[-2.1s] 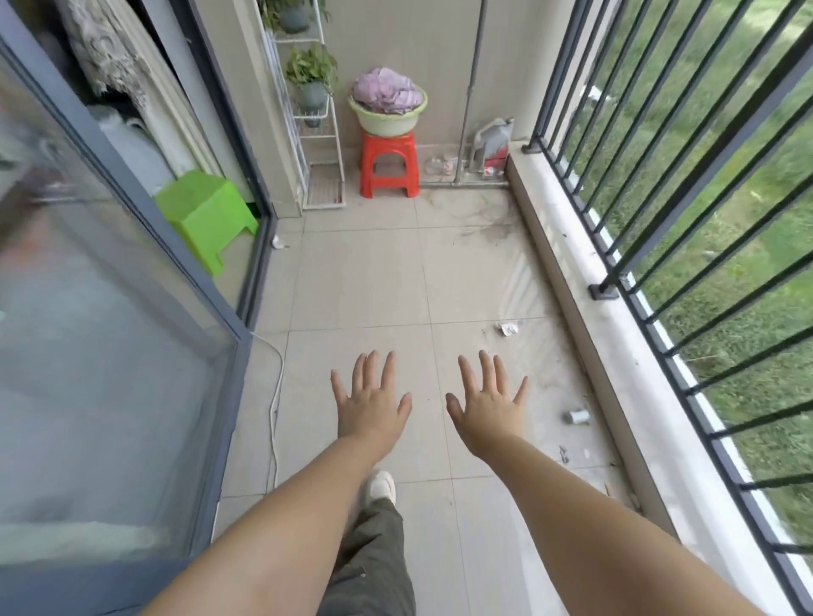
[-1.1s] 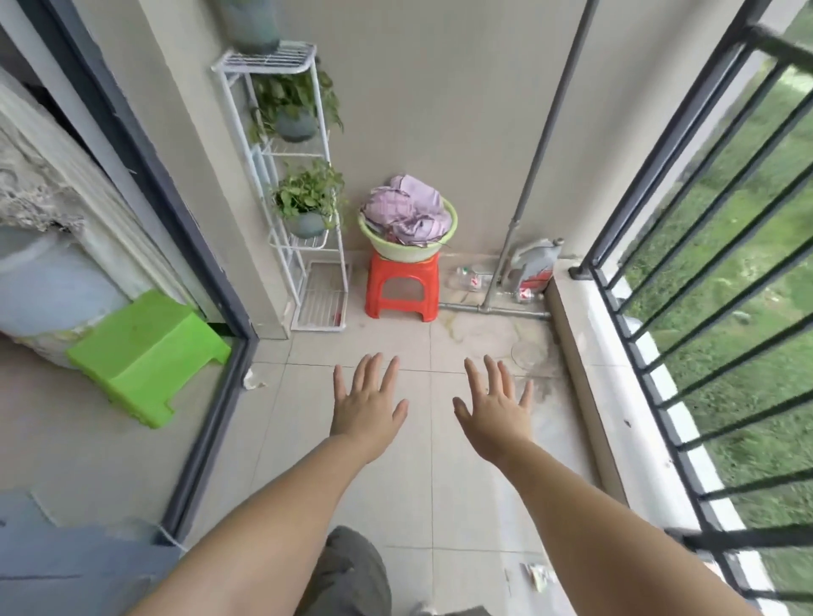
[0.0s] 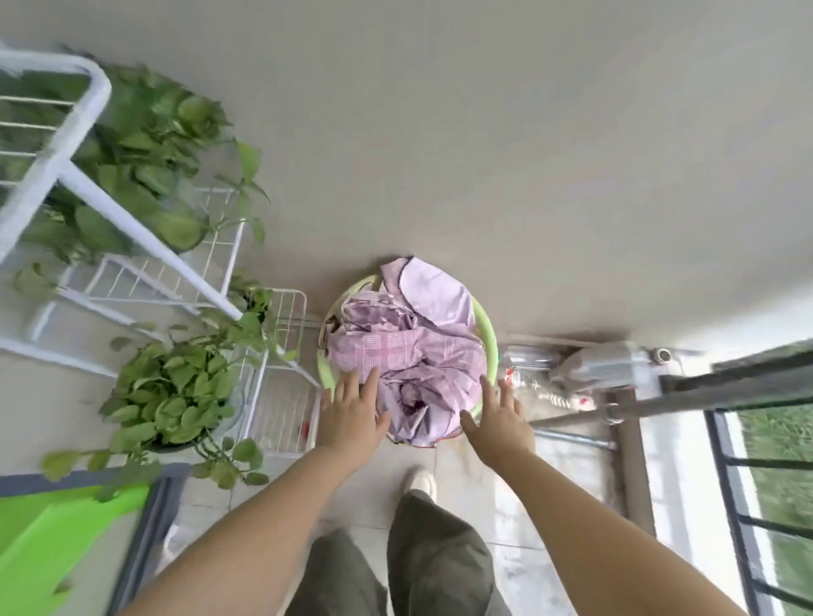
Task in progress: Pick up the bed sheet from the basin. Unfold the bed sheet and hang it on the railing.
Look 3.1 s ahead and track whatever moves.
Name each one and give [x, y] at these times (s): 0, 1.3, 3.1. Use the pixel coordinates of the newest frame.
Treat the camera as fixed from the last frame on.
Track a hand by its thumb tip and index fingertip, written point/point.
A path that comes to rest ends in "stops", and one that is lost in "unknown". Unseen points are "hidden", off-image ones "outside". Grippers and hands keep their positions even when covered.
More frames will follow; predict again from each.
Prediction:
pink patterned bed sheet: [409, 349] [459, 258] hidden
left hand: [388, 404]/[373, 361] [399, 134]/[419, 77] unknown
right hand: [463, 407]/[483, 371] [574, 232]/[588, 209] unknown

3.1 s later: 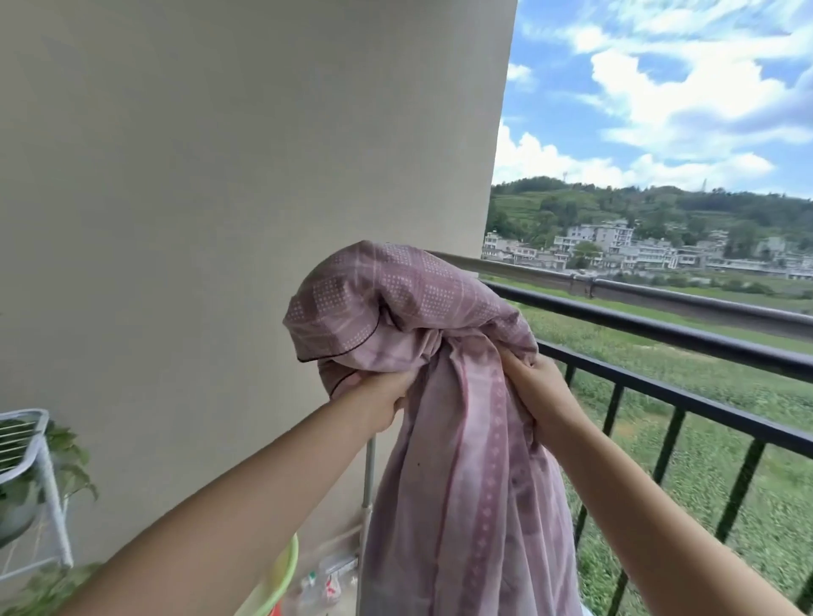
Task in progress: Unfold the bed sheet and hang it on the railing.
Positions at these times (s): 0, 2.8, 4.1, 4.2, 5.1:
pink patterned bed sheet: [451, 406] [713, 350] [635, 388] [630, 390] [452, 354]
left hand: [433, 359]/[431, 366] [779, 239]/[790, 239] unknown
right hand: [486, 342]/[477, 356] outside unknown

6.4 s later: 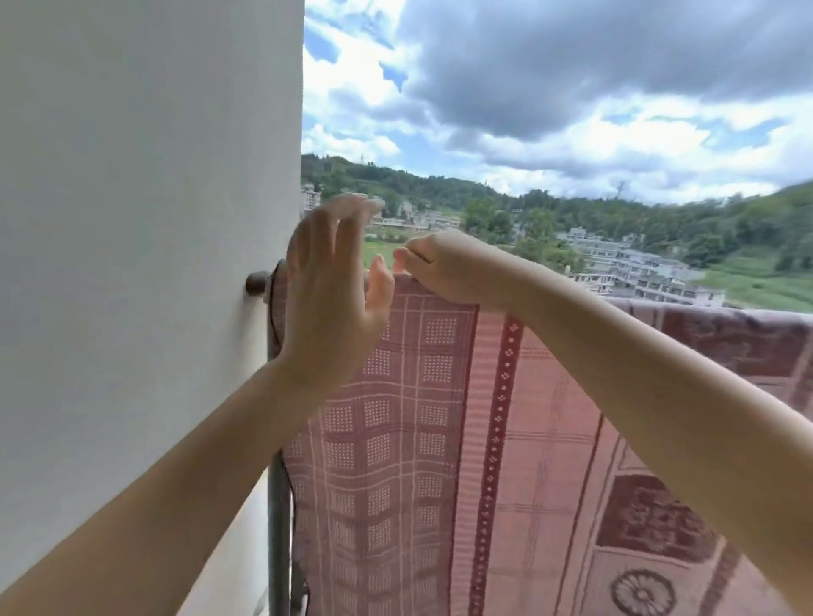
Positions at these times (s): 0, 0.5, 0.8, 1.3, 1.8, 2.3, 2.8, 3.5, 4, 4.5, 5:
pink patterned bed sheet: [521, 457] [751, 471] outside outside outside outside outside outside outside outside outside
left hand: [376, 259]/[371, 207] [595, 298]/[544, 328] outside/[789, 319] outside outside outside outside outside outside outside outside
right hand: [392, 247]/[418, 282] outside outside outside outside outside outside outside outside outside outside

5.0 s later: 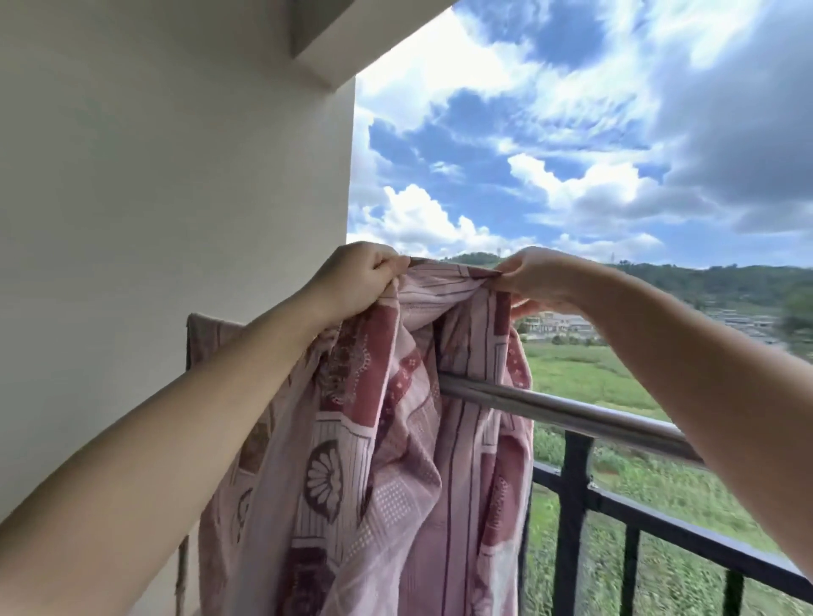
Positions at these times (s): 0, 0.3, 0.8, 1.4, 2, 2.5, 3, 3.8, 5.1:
pink patterned bed sheet: [375, 445] [431, 440] outside outside [629, 511] [423, 516] [464, 551] [464, 538] outside
left hand: [405, 254]/[398, 288] [489, 203]/[496, 222] outside outside [729, 231]/[701, 282] [381, 387]/[362, 374] [600, 503]/[579, 534] [622, 453]/[578, 331] outside
right hand: [481, 286]/[474, 297] [581, 240]/[564, 239] outside outside outside [554, 354]/[569, 364] [662, 387]/[633, 398] [597, 328]/[580, 350] outside

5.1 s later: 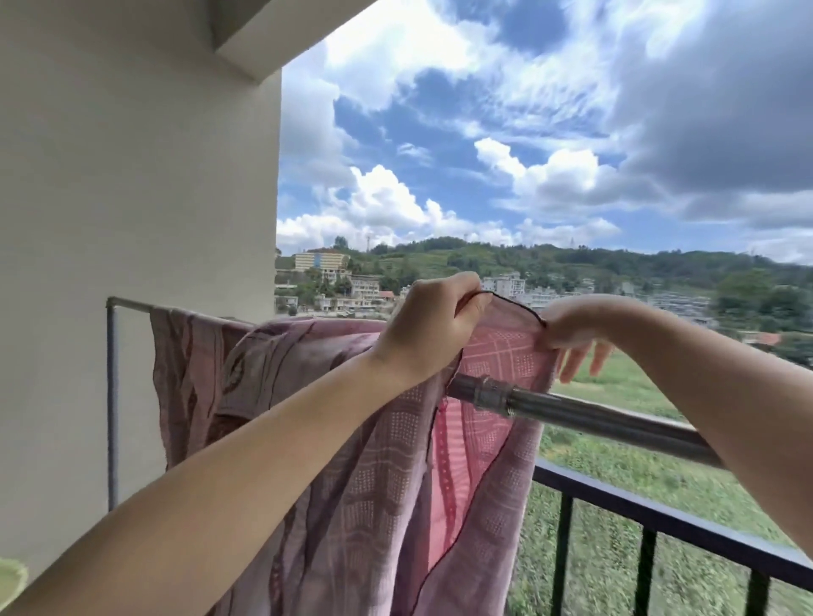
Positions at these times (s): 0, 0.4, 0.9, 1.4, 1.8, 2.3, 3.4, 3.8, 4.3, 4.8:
pink patterned bed sheet: [362, 464] [438, 478] outside hidden hidden hidden [427, 551] [358, 498] [250, 441] [235, 429]
left hand: [483, 294]/[470, 315] outside outside unknown
right hand: [542, 350]/[540, 370] outside outside unknown

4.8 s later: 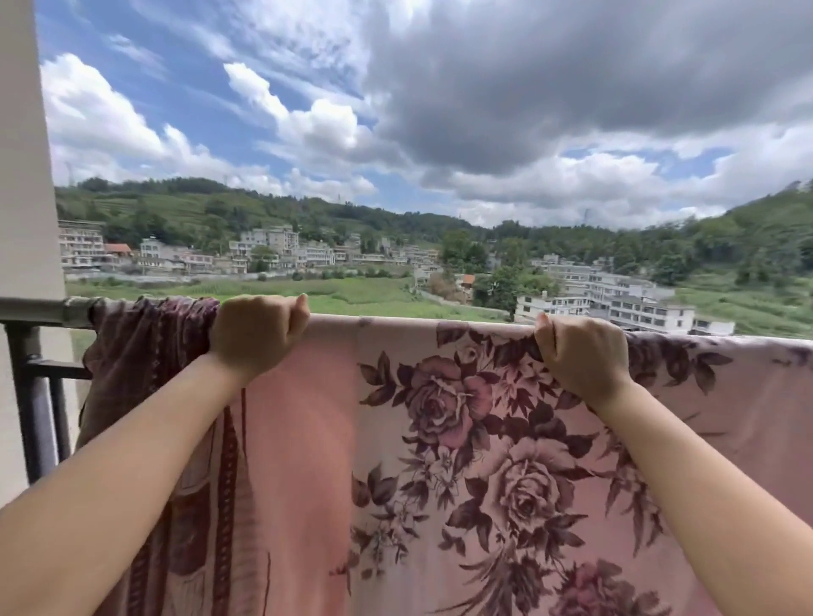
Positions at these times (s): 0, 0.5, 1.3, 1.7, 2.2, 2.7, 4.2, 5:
pink patterned bed sheet: [483, 470] [368, 455] [210, 469] [195, 471] outside outside outside outside
left hand: [303, 299]/[279, 333] [217, 294]/[207, 319] [96, 388]/[113, 382] [99, 368]/[101, 377] outside outside outside outside
right hand: [542, 313]/[559, 352] [442, 301]/[448, 298] [64, 328]/[100, 334] [138, 328]/[143, 340] outside outside outside [130, 580]/[207, 501]

